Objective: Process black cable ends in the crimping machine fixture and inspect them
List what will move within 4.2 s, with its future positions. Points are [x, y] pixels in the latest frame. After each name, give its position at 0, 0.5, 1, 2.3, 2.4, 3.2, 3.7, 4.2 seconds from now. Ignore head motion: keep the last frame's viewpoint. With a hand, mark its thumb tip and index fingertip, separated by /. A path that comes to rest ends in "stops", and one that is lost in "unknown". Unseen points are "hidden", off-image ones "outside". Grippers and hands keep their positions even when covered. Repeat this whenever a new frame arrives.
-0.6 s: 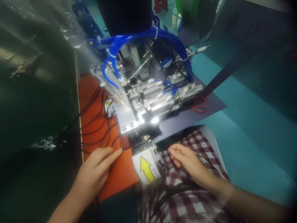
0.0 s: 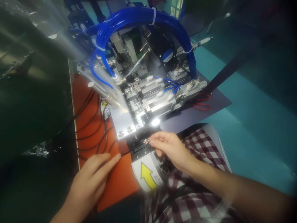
black cable with stripped end: [126, 153] [125, 153] [125, 153] [118, 142] [117, 141] [120, 140] [121, 139] [100, 161]
left hand: [103, 169]/[119, 157] [104, 169]/[120, 157] [104, 171]/[118, 156] [101, 154]/[115, 147] [100, 151]/[114, 145] [117, 152]/[115, 140] [117, 151]/[116, 138] [98, 187]/[106, 170]
right hand: [149, 142]/[149, 144] [149, 142]/[150, 145] [149, 142]/[149, 144] [185, 166]/[192, 176] [182, 175]/[189, 182] [154, 215]/[161, 217] outside outside

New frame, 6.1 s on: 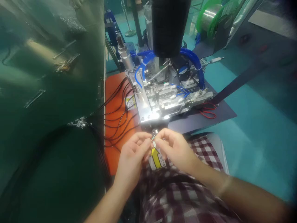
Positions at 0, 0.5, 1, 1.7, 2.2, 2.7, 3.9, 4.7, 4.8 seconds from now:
black cable with stripped end: [151, 140] [153, 141] [154, 142] [158, 146] [164, 158] [164, 160] [163, 171] [162, 164] [161, 161]
left hand: [153, 138]/[151, 140] [154, 137]/[153, 143] [155, 139]/[153, 145] [159, 146]/[157, 150] [167, 159]/[164, 160] [166, 159]/[164, 160] [162, 171]/[163, 170] [162, 167]/[161, 165] [161, 163]/[161, 164]
right hand: [154, 141]/[157, 145] [157, 141]/[159, 146] [158, 140]/[159, 144] [161, 147]/[163, 151] [169, 158]/[170, 163] [171, 162]/[170, 165] [168, 171]/[168, 175] [167, 157]/[173, 161] [166, 156]/[173, 159]

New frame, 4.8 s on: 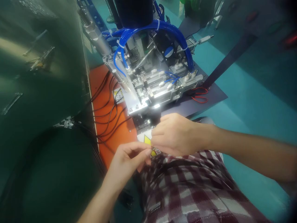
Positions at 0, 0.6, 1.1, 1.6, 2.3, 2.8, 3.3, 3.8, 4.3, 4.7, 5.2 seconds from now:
black cable with stripped end: [152, 150] [142, 126] [143, 122] stops
left hand: [152, 151]/[153, 152] [144, 126]/[143, 130] [142, 121]/[141, 124] [143, 123]/[143, 125] [145, 123]/[145, 125] [143, 124]/[143, 126] [144, 125]/[144, 127] [144, 125]/[143, 127] [144, 124]/[143, 129] [145, 125]/[145, 126] [142, 128]/[143, 125]
right hand: [156, 144]/[164, 146] [146, 126]/[147, 129] [147, 120]/[146, 122] [148, 121]/[147, 122] [147, 123]/[147, 124] [145, 124]/[147, 125] [146, 125]/[147, 125] [145, 125]/[146, 125] [146, 121]/[147, 127] [147, 122]/[147, 124] [148, 117]/[153, 122]

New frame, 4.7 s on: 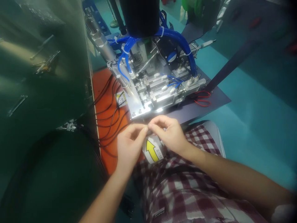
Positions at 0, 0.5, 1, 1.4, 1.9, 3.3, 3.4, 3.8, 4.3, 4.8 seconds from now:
left hand: [148, 129]/[148, 130] [145, 132]/[146, 130] [140, 133]/[148, 128] stops
right hand: [150, 126]/[150, 129] [151, 121]/[156, 126] stops

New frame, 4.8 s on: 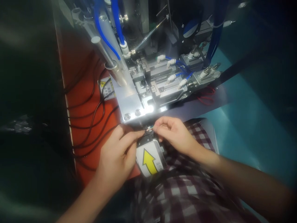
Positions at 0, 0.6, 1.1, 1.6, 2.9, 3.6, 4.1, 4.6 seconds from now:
right hand: [154, 130]/[156, 132] [153, 129]/[155, 131] [154, 128]/[155, 133] [153, 128]/[155, 129] [154, 125]/[154, 128] [152, 126]/[154, 130] [149, 129]/[149, 129] [152, 128]/[153, 130]

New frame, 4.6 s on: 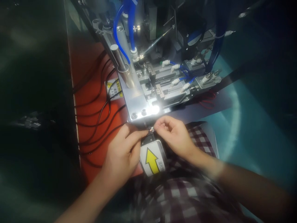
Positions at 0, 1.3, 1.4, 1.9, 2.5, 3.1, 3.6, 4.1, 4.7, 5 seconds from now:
black cable with stripped end: [149, 131] [151, 130] [151, 130] [150, 130] [152, 128] [141, 135] stops
left hand: [137, 138]/[147, 133] [139, 140]/[149, 133] [139, 139]/[149, 132] [138, 139]/[148, 132] [140, 139]/[150, 129] [127, 148]/[134, 139] [121, 145]/[135, 139] [119, 146]/[134, 138] stops
right hand: [155, 128]/[156, 130] [157, 126]/[159, 132] [158, 126]/[159, 132] [155, 125]/[158, 133] [156, 125]/[159, 131] [155, 127]/[158, 133] [155, 128]/[157, 129] [153, 130]/[154, 130] [154, 125]/[159, 131] [163, 128]/[157, 127]

